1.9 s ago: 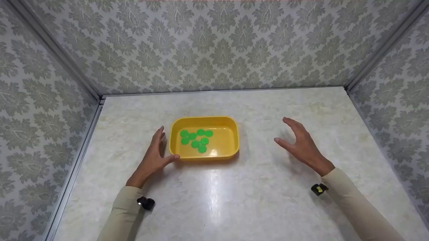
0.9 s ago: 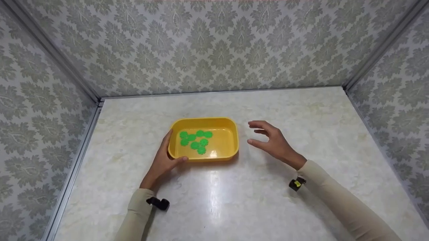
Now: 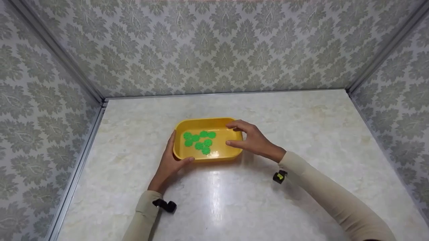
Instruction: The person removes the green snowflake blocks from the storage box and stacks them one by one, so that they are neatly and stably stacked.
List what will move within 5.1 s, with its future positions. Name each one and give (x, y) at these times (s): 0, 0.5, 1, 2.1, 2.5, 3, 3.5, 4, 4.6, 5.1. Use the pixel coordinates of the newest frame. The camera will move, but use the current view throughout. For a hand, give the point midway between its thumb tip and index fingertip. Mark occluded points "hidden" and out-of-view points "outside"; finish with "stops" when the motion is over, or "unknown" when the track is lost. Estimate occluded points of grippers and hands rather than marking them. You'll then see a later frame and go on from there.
green snowflake block: (208, 143) (208, 143) (208, 143) (207, 141) (211, 134) (224, 133) (238, 133) (249, 135) (254, 138) (256, 137)
right hand: (221, 134) (211, 145) (205, 143) (203, 142) (208, 134) (221, 134) (233, 133) (244, 135) (250, 138) (252, 137)

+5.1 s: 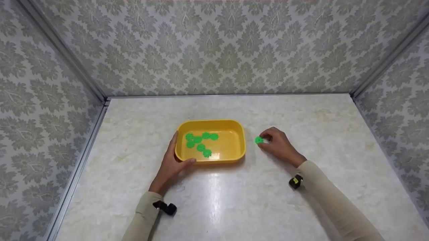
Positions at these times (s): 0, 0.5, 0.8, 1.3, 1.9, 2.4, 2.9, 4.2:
right hand: (255, 139) (255, 139) (254, 134) (238, 131) (218, 135) (210, 142) (205, 149) (203, 153)

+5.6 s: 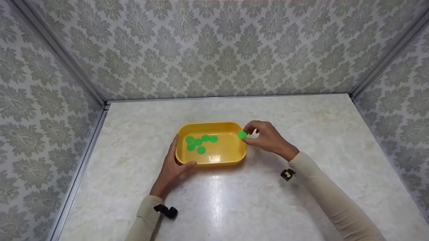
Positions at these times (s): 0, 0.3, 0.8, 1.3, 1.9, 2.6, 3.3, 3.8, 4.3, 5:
green snowflake block: (242, 135) (250, 134) (258, 137) (260, 141) stops
right hand: (239, 136) (246, 136) (253, 138) (256, 141) (255, 142) (256, 142) (251, 135) (240, 131) (227, 132) (210, 141)

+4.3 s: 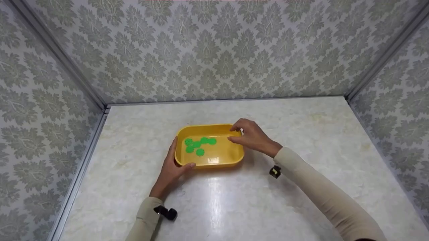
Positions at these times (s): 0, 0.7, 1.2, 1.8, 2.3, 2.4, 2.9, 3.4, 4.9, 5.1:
green snowflake block: (212, 141) (212, 141) (212, 141) (212, 142) (213, 143) (213, 144) (215, 145) (222, 145) (256, 139) (258, 141)
right hand: (225, 135) (209, 143) (208, 144) (212, 144) (209, 144) (208, 144) (211, 145) (218, 145) (252, 139) (254, 141)

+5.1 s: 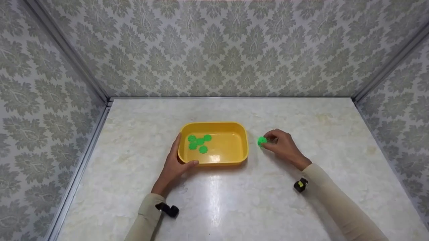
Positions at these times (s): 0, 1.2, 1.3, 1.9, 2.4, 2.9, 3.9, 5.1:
right hand: (258, 140) (258, 141) (258, 142) (258, 141) (258, 141) (254, 135) (229, 136) (202, 148)

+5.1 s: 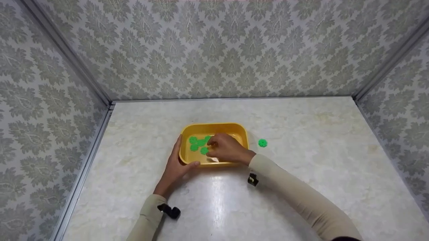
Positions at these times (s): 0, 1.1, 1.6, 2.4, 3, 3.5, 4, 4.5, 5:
green snowflake block: (204, 151) (205, 152) (208, 147) (222, 148) (241, 141) (251, 139) (256, 138) (262, 139) (263, 141)
right hand: (203, 149) (201, 152) (203, 148) (218, 148) (236, 141) (245, 139) (251, 138) (257, 139) (258, 142)

